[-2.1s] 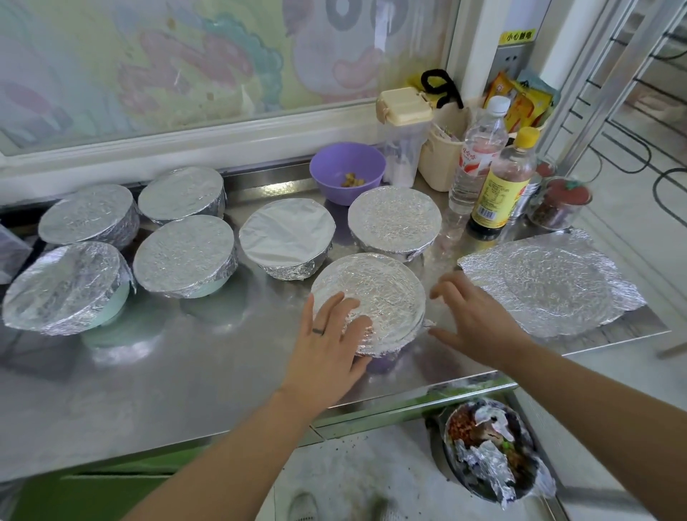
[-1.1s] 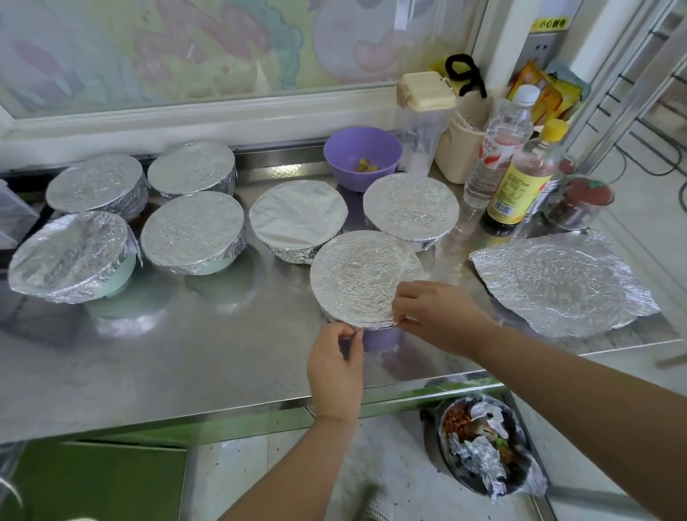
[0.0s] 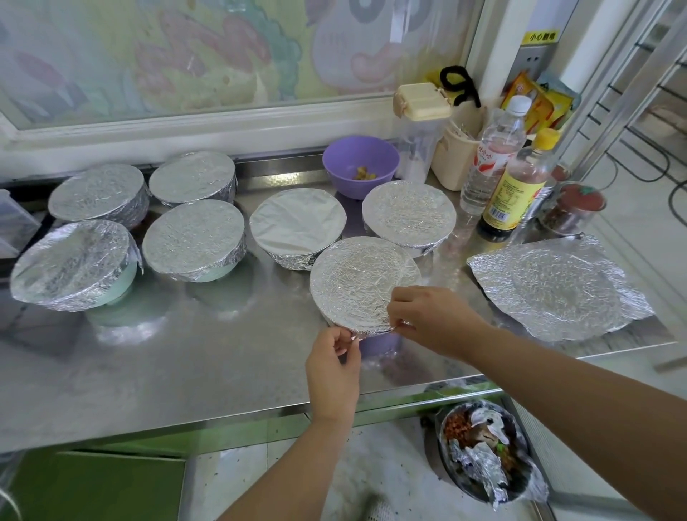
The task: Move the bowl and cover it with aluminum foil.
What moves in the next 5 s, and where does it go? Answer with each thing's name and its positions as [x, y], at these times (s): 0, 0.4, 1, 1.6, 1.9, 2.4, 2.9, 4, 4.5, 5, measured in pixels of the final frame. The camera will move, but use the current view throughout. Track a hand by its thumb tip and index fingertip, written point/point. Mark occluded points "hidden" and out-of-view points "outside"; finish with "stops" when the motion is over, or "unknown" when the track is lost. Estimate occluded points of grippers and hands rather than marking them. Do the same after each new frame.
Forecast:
foil-covered purple bowl: [365, 288] [365, 286] [366, 286] [367, 284] [367, 287] [367, 286] [367, 286] [366, 287] [367, 288] [338, 177]
left hand: [354, 343]/[353, 341] [349, 336]/[334, 319] [347, 333]/[335, 322] [346, 334]/[336, 322] [352, 336]/[337, 322] [351, 334]/[335, 320] [345, 331]/[331, 316] [348, 313]/[352, 308] [354, 328]/[357, 309] [320, 234]/[319, 212]
right hand: [399, 331]/[402, 330] [395, 330]/[399, 329] [378, 334]/[385, 334] [353, 324]/[362, 329] [379, 328]/[387, 328] [406, 319]/[411, 323] [408, 321]/[409, 324] [421, 281]/[417, 287] [415, 300]/[403, 294] [401, 189]/[393, 174]

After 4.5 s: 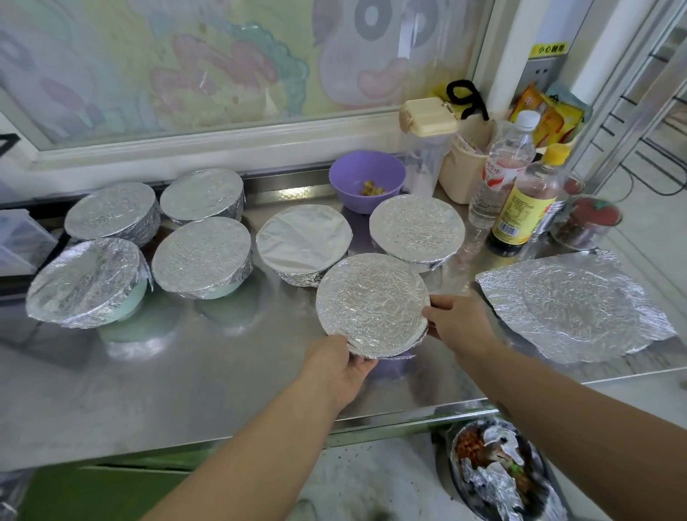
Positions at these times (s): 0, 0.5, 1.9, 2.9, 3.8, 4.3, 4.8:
foil-covered purple bowl: [372, 306] [344, 199] [298, 198] [286, 178] [288, 184] stops
purple bowl with food cubes: [367, 179] hidden [384, 184] [361, 157] [401, 286] [408, 323] [408, 325]
left hand: [359, 347]/[363, 328] [324, 255]/[323, 232] [275, 209]/[276, 215] [281, 171]/[283, 167] [344, 296]/[367, 287] [354, 331]/[372, 315] [359, 326]/[371, 308]
right hand: [422, 318]/[409, 312] [406, 208]/[397, 194] [328, 175]/[317, 181] [363, 174]/[360, 173] [441, 330]/[442, 338] [471, 341]/[467, 320] [526, 346]/[522, 334]

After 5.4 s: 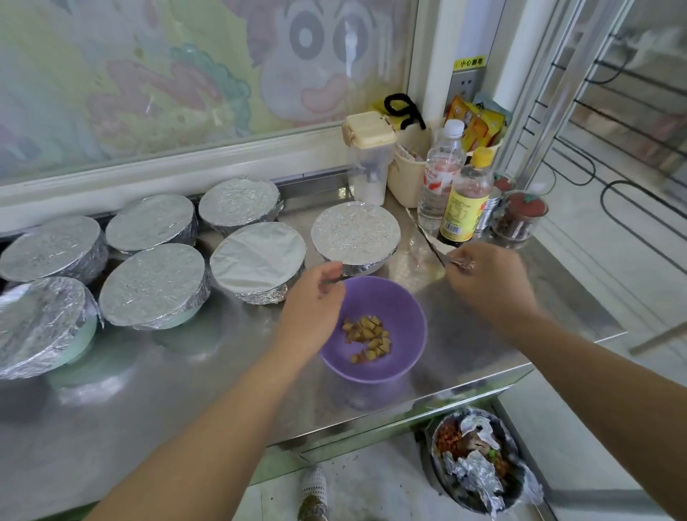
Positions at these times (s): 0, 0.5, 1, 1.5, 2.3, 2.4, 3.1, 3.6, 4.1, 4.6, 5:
purple bowl with food cubes: [372, 329] hidden hidden hidden hidden hidden hidden hidden hidden [350, 351] [338, 355]
crinkled aluminum foil sheet: [429, 245] [369, 353] [345, 335] [298, 352] [322, 348] [323, 348] [319, 344] [317, 346] [326, 348] [346, 348] [335, 352]
left hand: [340, 284]/[340, 263] [315, 300]/[319, 311] [298, 315]/[304, 324] [235, 319]/[212, 298] [297, 329]/[286, 298] [293, 326]/[288, 299] [274, 321]/[280, 305] [303, 313]/[305, 287] [287, 319]/[294, 303] [326, 316]/[328, 296] [315, 327]/[307, 301]
right hand: [451, 268]/[450, 265] [337, 336]/[333, 320] [380, 314]/[386, 283] [336, 323]/[340, 286] [341, 315]/[347, 288] [347, 309]/[350, 288] [355, 292]/[353, 287] [317, 309]/[316, 295] [323, 287]/[322, 262] [330, 344]/[348, 322] [372, 322]/[372, 309]

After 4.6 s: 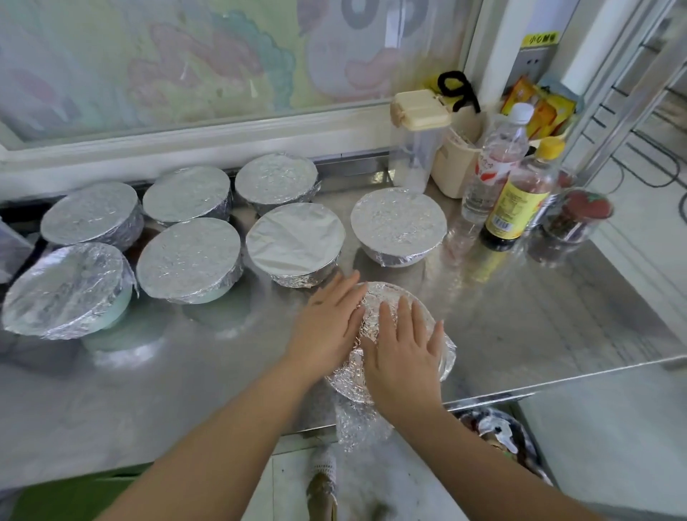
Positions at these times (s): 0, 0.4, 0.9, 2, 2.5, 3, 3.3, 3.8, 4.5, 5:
purple bowl with food cubes: [389, 347] [375, 349] [373, 348] [363, 348] [367, 349] [361, 349] [364, 348] [369, 351] [376, 347] [378, 344]
crinkled aluminum foil sheet: [389, 345] [375, 347] [373, 346] [363, 344] [367, 346] [362, 345] [364, 345] [369, 348] [376, 340] [377, 339]
left hand: [364, 307]/[365, 286] [351, 318]/[343, 289] [344, 326]/[313, 294] [331, 312]/[335, 298] [354, 295]/[363, 281] [325, 297]/[341, 290] [326, 298]/[339, 291] [326, 302]/[342, 296] [307, 352]/[312, 329] [332, 368]/[326, 356]
right hand: [368, 338]/[384, 314] [411, 318]/[410, 303] [420, 274]/[404, 287] [416, 303]/[392, 311] [416, 335]/[429, 314] [420, 330]/[409, 314] [420, 303]/[422, 285] [386, 291]/[387, 305] [338, 387]/[327, 285] [339, 387]/[333, 287]

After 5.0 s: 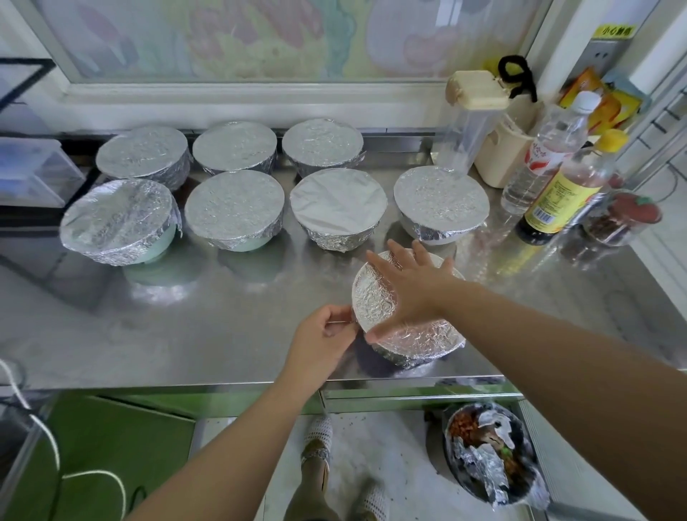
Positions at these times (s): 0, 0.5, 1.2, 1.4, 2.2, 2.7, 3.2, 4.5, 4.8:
left hand: [361, 327]/[357, 315] [356, 324]/[355, 324] [355, 312]/[371, 289] [352, 314]/[357, 292] [360, 314]/[361, 299] [360, 313]/[361, 307] [356, 313]/[363, 309] [366, 324]/[366, 312] [366, 327]/[369, 322]
right hand: [368, 344]/[370, 252] [368, 346]/[369, 252] [354, 307]/[406, 246] [366, 328]/[392, 244] [371, 335]/[383, 252] [371, 336]/[383, 252] [370, 337]/[383, 252] [377, 343]/[380, 254] [376, 344]/[380, 254]

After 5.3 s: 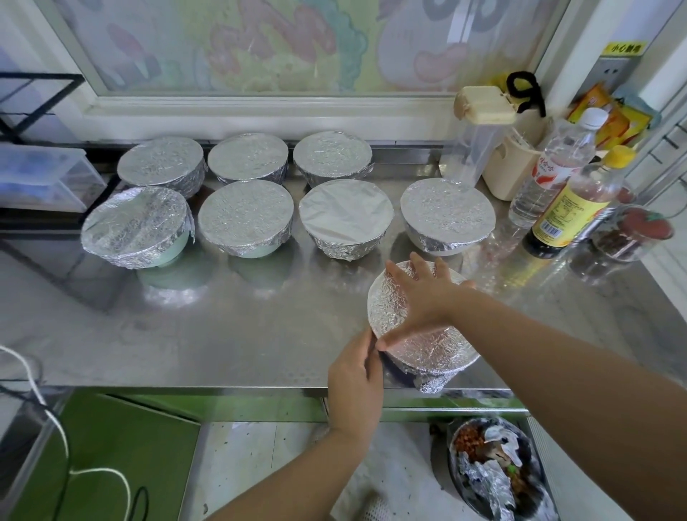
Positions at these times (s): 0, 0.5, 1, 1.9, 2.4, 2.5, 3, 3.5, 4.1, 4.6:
left hand: [372, 350]/[381, 323] [359, 327]/[365, 296] [379, 352]/[379, 340] [366, 353]/[368, 343] [381, 356]/[372, 334] [380, 356]/[371, 335] [375, 348]/[367, 346] [374, 356]/[385, 345] [374, 342]/[377, 294] [372, 333]/[370, 323]
right hand: [380, 353]/[388, 263] [383, 323]/[415, 247] [384, 358]/[386, 265] [379, 353]/[389, 263] [380, 353]/[389, 264] [380, 353]/[389, 263] [380, 353]/[389, 264] [381, 355]/[388, 264] [367, 312]/[423, 258] [368, 348]/[384, 259]

